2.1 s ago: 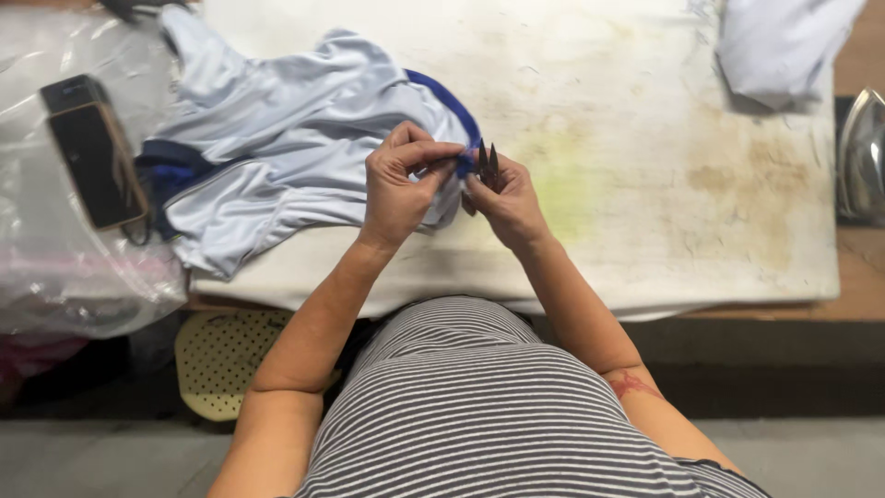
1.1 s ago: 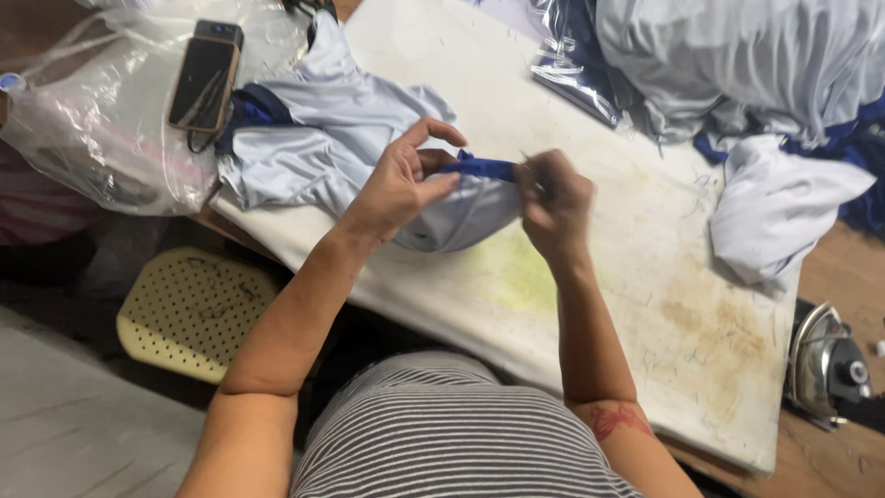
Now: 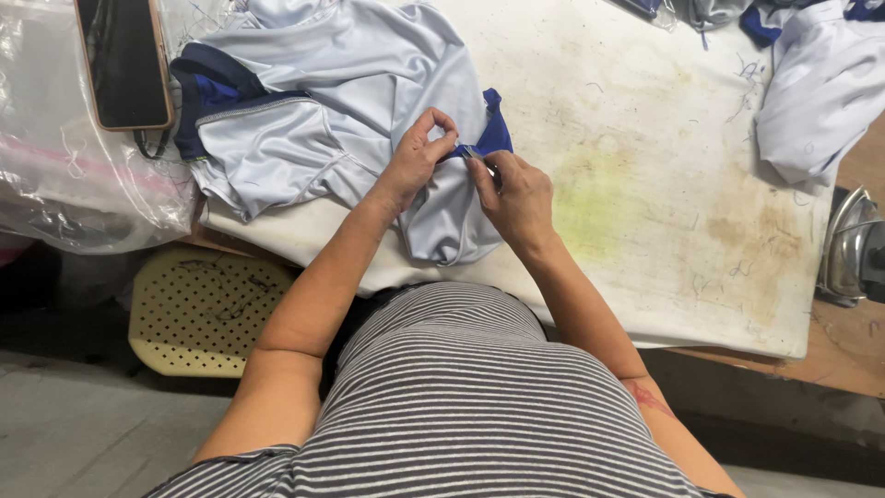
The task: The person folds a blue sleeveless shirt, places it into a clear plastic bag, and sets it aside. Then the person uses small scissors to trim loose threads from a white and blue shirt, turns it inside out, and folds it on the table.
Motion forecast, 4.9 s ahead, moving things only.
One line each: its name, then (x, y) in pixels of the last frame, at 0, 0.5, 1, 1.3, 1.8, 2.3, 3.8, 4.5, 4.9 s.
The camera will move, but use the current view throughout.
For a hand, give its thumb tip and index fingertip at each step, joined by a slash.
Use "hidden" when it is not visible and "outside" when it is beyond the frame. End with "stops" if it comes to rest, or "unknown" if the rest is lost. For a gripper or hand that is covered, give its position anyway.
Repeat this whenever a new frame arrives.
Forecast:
small thread scissors: (480, 162) (481, 160) (459, 165) (457, 161) (454, 162) (460, 165) (516, 171) (490, 158) (502, 160)
left hand: (455, 135)/(453, 135) (441, 125)/(431, 124) (447, 135)/(434, 139) (445, 134)/(431, 136) (438, 130)/(433, 139) (431, 127)/(429, 132) (301, 205)/(308, 189) (439, 161)/(449, 146) (461, 161)/(459, 155)
right hand: (469, 161)/(484, 164) (474, 157)/(478, 162) (454, 169)/(467, 167) (448, 159)/(460, 160) (446, 164)/(460, 161) (452, 163)/(463, 164) (509, 163)/(510, 171) (474, 163)/(482, 152) (478, 163)/(480, 150)

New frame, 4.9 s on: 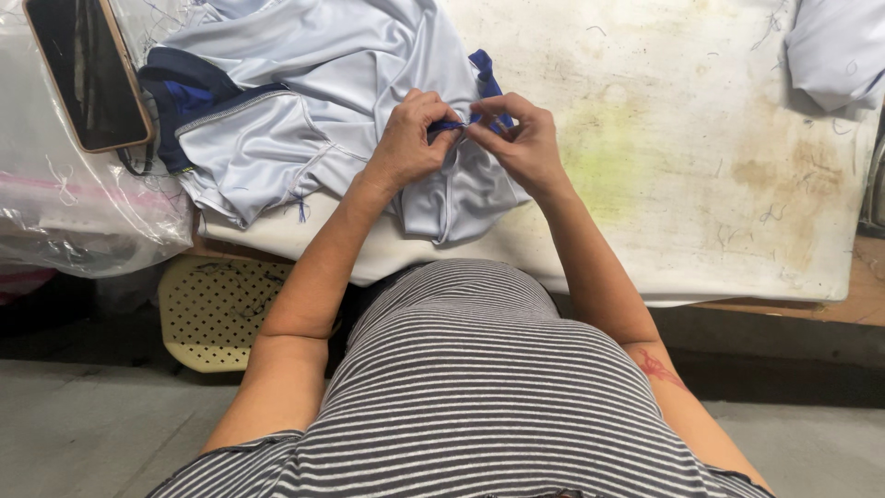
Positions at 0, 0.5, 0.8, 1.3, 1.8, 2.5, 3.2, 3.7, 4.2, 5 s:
white and blue shirt: (339, 104) (337, 103) (339, 101) (341, 101) (341, 100) (347, 104) (319, 101) (323, 89) outside (516, 97)
small thread scissors: (501, 125) (507, 105) (501, 142) (490, 138) (485, 135) (523, 119) (506, 110) hidden hidden (587, 173)
left hand: (456, 131)/(454, 125) (466, 144)/(475, 139) (470, 137)/(464, 115) (468, 138)/(464, 116) (467, 137)/(471, 120) (379, 211)/(403, 211) (448, 131)/(431, 82) (507, 70)/(502, 57) outside (455, 196)/(451, 182)
right hand: (475, 131)/(476, 116) (490, 114)/(489, 119) (497, 133)/(490, 146) (488, 133)/(483, 158) (486, 138)/(487, 149) (505, 118)/(523, 109) (495, 126)/(497, 131) (461, 153)/(458, 136) outside (580, 177)/(584, 162)

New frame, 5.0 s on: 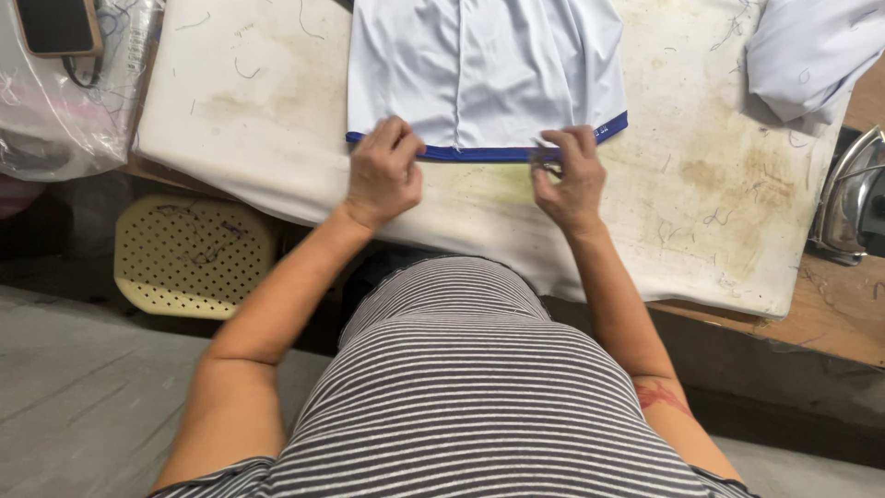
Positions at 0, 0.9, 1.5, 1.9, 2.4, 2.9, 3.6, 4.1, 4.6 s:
white and blue shirt: (481, 69) (483, 37) (485, 35) (485, 36) (481, 45) (480, 49) (480, 53) (439, 37) (470, 14)
small thread scissors: (546, 156) (500, 110) (481, 128) (482, 130) (502, 125) (486, 139) (492, 127) (644, 123) (705, 134)
left hand: (411, 161)/(407, 146) (460, 144)/(464, 121) (462, 134)/(464, 105) (460, 134)/(462, 105) (451, 136)/(453, 107) (450, 139)/(454, 112) (448, 143)/(453, 115) (314, 151)/(305, 116) (379, 102)/(381, 100)
right hand: (540, 159)/(544, 144) (479, 124)/(479, 121) (483, 132)/(495, 137) (476, 135)/(492, 134) (493, 125)/(498, 133) (470, 142)/(485, 140) (474, 142)/(480, 132) (627, 125)/(633, 124) (589, 114)/(591, 112)

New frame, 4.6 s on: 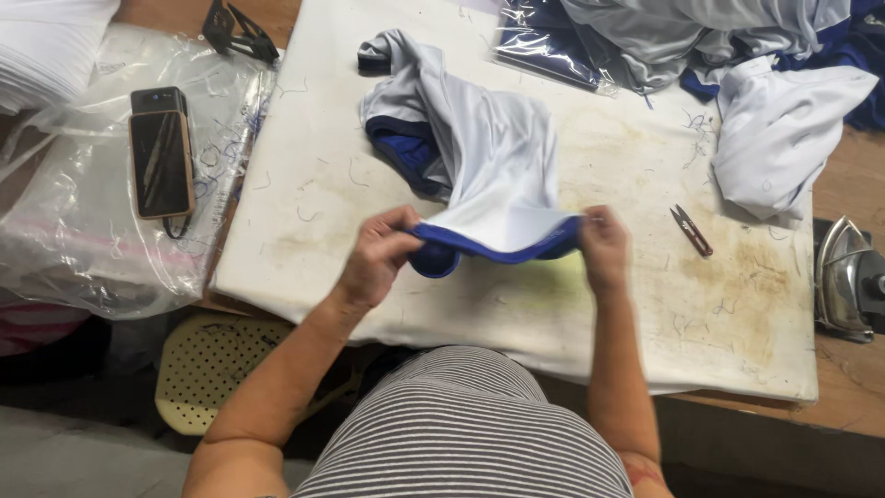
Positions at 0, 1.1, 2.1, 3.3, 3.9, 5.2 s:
white and blue shirt: (481, 155) (616, 184) (516, 211) (611, 233) (562, 254) (443, 197)
left hand: (414, 230)/(415, 229) (609, 263)/(616, 262) (413, 95)/(425, 101) (589, 314)/(600, 306) (599, 387)/(605, 386) (297, 146)/(313, 141)
right hand: (588, 219)/(589, 218) (642, 141)/(616, 121) (652, 245)/(639, 236) (574, 156)/(566, 151) (540, 170)/(533, 160) (790, 155)/(818, 132)

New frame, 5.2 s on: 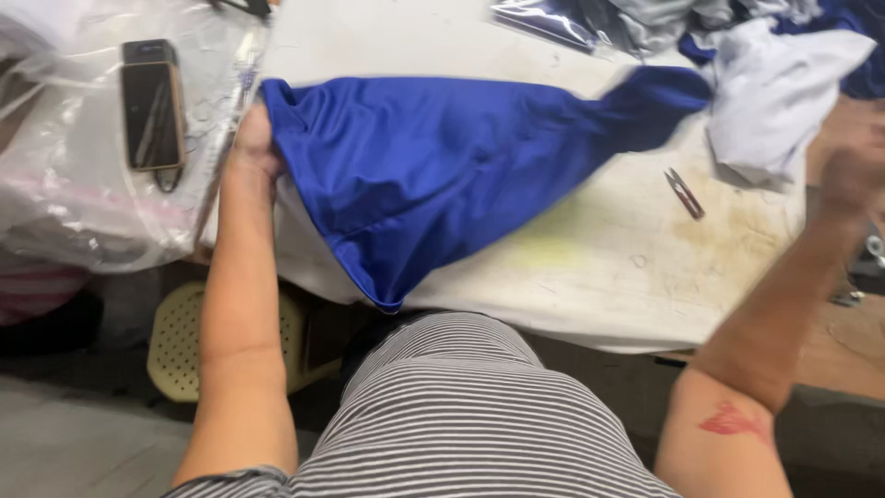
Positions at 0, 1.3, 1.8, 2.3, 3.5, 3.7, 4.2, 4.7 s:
white and blue shirt: (442, 166) (454, 148) (485, 147) (525, 146) (398, 211) stops
small thread scissors: (684, 194) (684, 194) (684, 194) hidden (538, 152) (526, 144) (526, 151) (513, 157)
left hand: (294, 109)/(311, 105) (310, 146)/(324, 127) unknown
right hand: (795, 112)/(825, 87) (507, 110)/(501, 114) unknown

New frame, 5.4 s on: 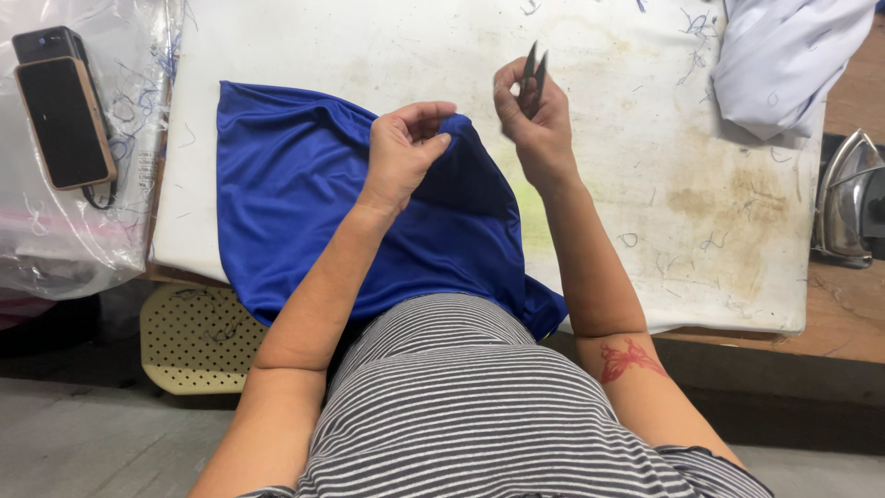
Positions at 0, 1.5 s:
small thread scissors: (532, 83) (484, 117)
right hand: (484, 101)/(493, 95) (462, 121)/(463, 128)

